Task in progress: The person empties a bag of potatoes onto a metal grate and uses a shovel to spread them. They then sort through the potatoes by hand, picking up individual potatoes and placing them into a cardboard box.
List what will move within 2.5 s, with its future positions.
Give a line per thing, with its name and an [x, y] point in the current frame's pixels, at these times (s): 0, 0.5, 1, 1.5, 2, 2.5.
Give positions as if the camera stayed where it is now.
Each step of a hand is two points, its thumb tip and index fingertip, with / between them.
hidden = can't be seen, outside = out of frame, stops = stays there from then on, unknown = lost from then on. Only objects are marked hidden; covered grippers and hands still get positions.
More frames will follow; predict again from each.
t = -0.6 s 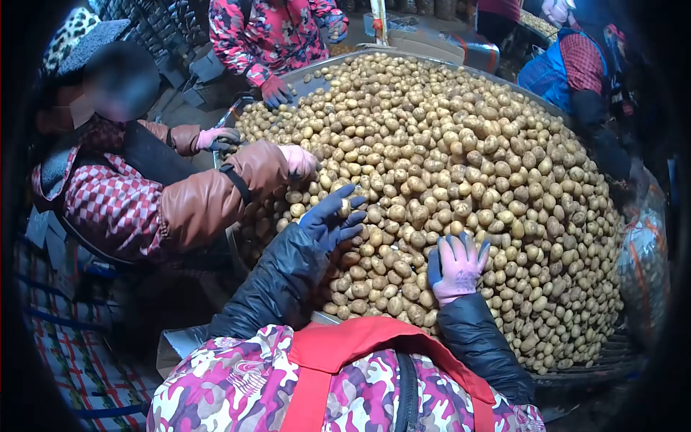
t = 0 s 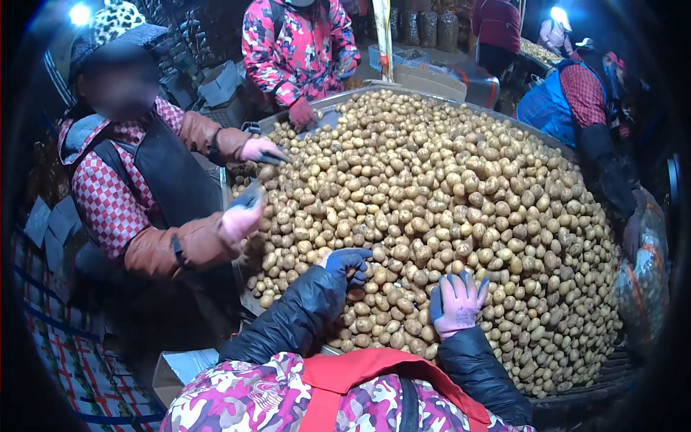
left hand: [361, 258]/[371, 254] [334, 216]/[335, 195] [425, 273]/[438, 257] [401, 204]/[411, 192] [342, 174]/[342, 163] [350, 237]/[342, 222]

